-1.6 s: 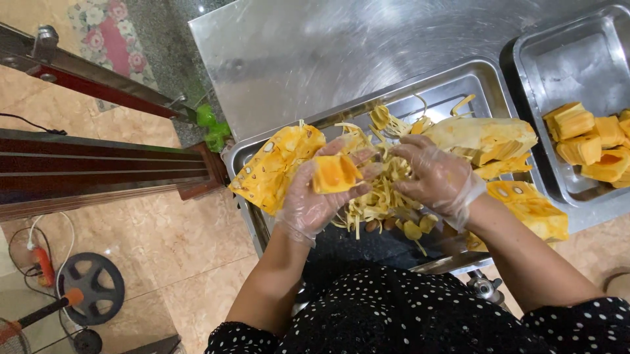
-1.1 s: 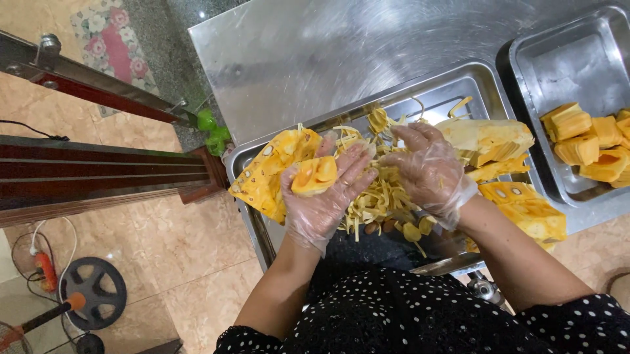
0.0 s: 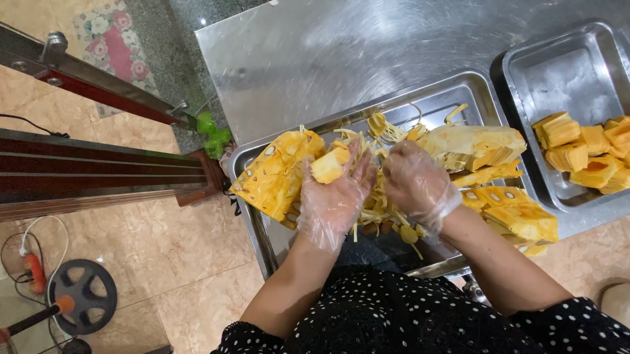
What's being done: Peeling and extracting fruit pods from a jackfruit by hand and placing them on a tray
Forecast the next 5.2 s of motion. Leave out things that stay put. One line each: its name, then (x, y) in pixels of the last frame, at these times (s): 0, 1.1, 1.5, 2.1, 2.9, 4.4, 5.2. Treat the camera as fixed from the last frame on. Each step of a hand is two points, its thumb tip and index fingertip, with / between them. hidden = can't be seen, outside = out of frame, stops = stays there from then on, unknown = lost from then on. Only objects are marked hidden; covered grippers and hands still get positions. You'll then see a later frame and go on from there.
yellow jackfruit pod: (330, 165) (357, 165) (337, 161) (366, 177) (368, 172) (384, 165) (608, 78)
left hand: (304, 162)/(350, 146) (333, 156)/(358, 149) (309, 149)/(338, 139) (343, 169)/(364, 160) (343, 153)/(393, 160) (354, 156)/(370, 147) (363, 166)/(374, 156)
right hand: (383, 182)/(391, 176) (452, 173)/(463, 133) (401, 182)/(407, 140) (407, 206)/(411, 157) (374, 197)/(370, 130) (377, 205)/(387, 132) (591, 87)/outside

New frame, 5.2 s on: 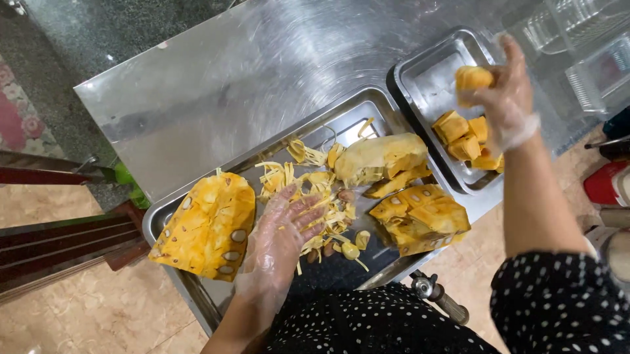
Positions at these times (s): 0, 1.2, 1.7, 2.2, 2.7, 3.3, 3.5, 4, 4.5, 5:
yellow jackfruit pod: (474, 82) (460, 124) stops
jackfruit section with pale fibers: (381, 159) (381, 159) (381, 159) (381, 159) (363, 163) (383, 124) (362, 134) (301, 217) (297, 232) (310, 239)
left hand: (285, 201)/(298, 185) (223, 228)/(260, 192) (247, 239)/(260, 202) (253, 245)/(256, 217) (261, 243)/(262, 220) (222, 245)/(217, 221) (232, 235)/(209, 207) (302, 253)/(280, 204) (299, 274)/(274, 204) (285, 282)/(279, 205)
right hand: (465, 89)/(501, 37) (305, 257)/(302, 237) (371, 206)/(370, 184) (431, 170)/(431, 125) (369, 185)/(357, 155) (374, 140)/(365, 95) (381, 147)/(363, 109) (334, 215)/(323, 156) (324, 220)/(304, 179) (337, 198)/(310, 177)

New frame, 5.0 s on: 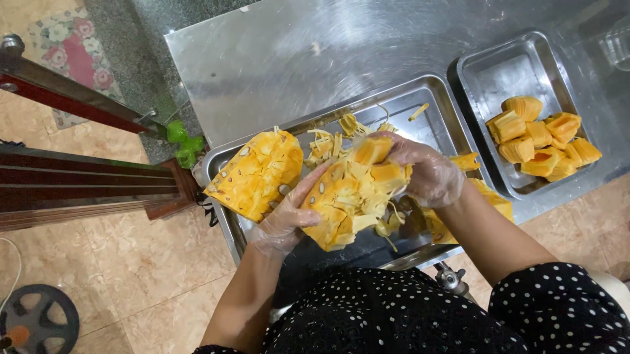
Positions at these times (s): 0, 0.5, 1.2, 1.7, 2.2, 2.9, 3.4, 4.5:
jackfruit section with pale fibers: (352, 195) (354, 209) (339, 201) (344, 196) (331, 178) (351, 192) (352, 197) (328, 163)
left hand: (326, 223)/(329, 159) (320, 230)/(337, 171) (315, 224)/(315, 169) (309, 192)/(337, 161) (308, 191)/(305, 151) (349, 221)/(338, 169) (323, 221)/(337, 171) (328, 168)/(303, 144)
right hand: (386, 160)/(360, 141) (393, 195)/(370, 155) (374, 166)/(364, 128) (378, 169)/(361, 158) (392, 160)/(382, 127) (362, 183)/(340, 151) (366, 152)/(341, 153) (350, 171)/(373, 101)

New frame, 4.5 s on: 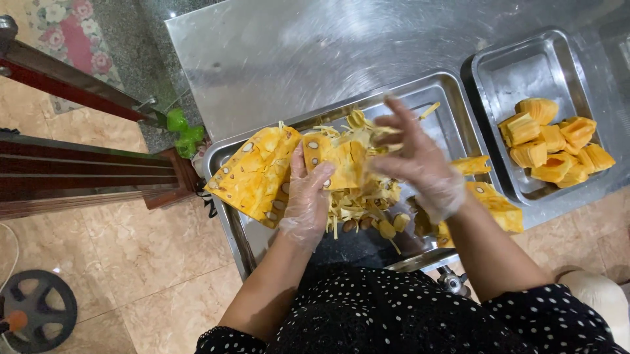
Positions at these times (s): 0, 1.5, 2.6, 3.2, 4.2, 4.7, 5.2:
jackfruit section with pale fibers: (335, 162) (330, 180) (356, 169) (357, 160) (350, 164) (348, 168) (344, 162)
left hand: (334, 168)/(309, 141) (320, 189)/(319, 139) (359, 191)/(329, 136) (348, 178)/(337, 138) (341, 174)/(309, 134) (354, 186)/(314, 133) (350, 180)/(314, 136)
right hand: (360, 173)/(385, 99) (369, 192)/(379, 130) (373, 172)/(365, 149) (366, 167)/(363, 123) (366, 178)/(363, 151) (365, 186)/(363, 158) (382, 179)/(382, 121)

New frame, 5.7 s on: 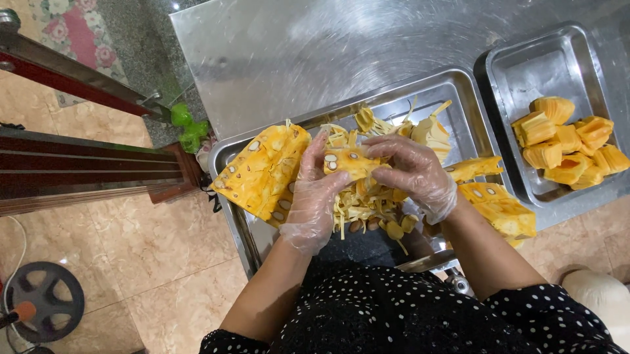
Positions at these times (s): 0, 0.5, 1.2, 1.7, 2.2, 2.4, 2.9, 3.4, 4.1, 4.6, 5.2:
jackfruit section with pale fibers: (352, 163) (353, 166) (357, 172) (363, 174) (364, 161) (368, 160) (374, 164) (375, 173) (373, 168) (379, 169) (318, 151)
left hand: (350, 175)/(323, 132) (353, 178)/(335, 135) (355, 182)/(344, 153) (343, 163)/(339, 135) (352, 171)/(331, 133) (372, 184)/(333, 130) (372, 188)/(337, 133) (346, 178)/(343, 136) (368, 185)/(345, 129) (378, 187)/(364, 130) (321, 160)/(304, 122)
right hand: (370, 175)/(370, 151) (374, 169)/(374, 154) (376, 185)/(375, 155) (388, 167)/(377, 129) (378, 172)/(380, 123) (379, 173)/(384, 120) (371, 190)/(377, 127) (403, 165)/(370, 128) (392, 172)/(387, 119) (420, 147)/(372, 137) (371, 206)/(386, 134)

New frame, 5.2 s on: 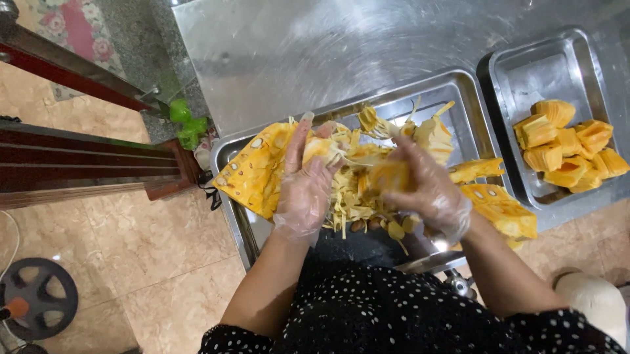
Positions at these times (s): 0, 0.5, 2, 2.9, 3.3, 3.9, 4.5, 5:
jackfruit section with pale fibers: (319, 149) (351, 168) (360, 187) (361, 178) (359, 171) (346, 165) (357, 176) (366, 182)
small yellow jackfruit piece: (390, 177) (395, 194) hidden hidden hidden hidden hidden hidden
left hand: (322, 159)/(305, 120) (375, 183)/(346, 133) (367, 194)/(365, 175) (366, 191)/(333, 118) (352, 182)/(350, 149) (329, 170)/(348, 162) (348, 181)/(360, 158) (360, 183)/(366, 156)
right hand: (371, 206)/(387, 135) (370, 167)/(377, 136) (379, 184)/(369, 173) (380, 184)/(374, 168) (372, 185)/(371, 176) (385, 152)/(385, 152) (365, 175)/(362, 160) (368, 184)/(365, 171)

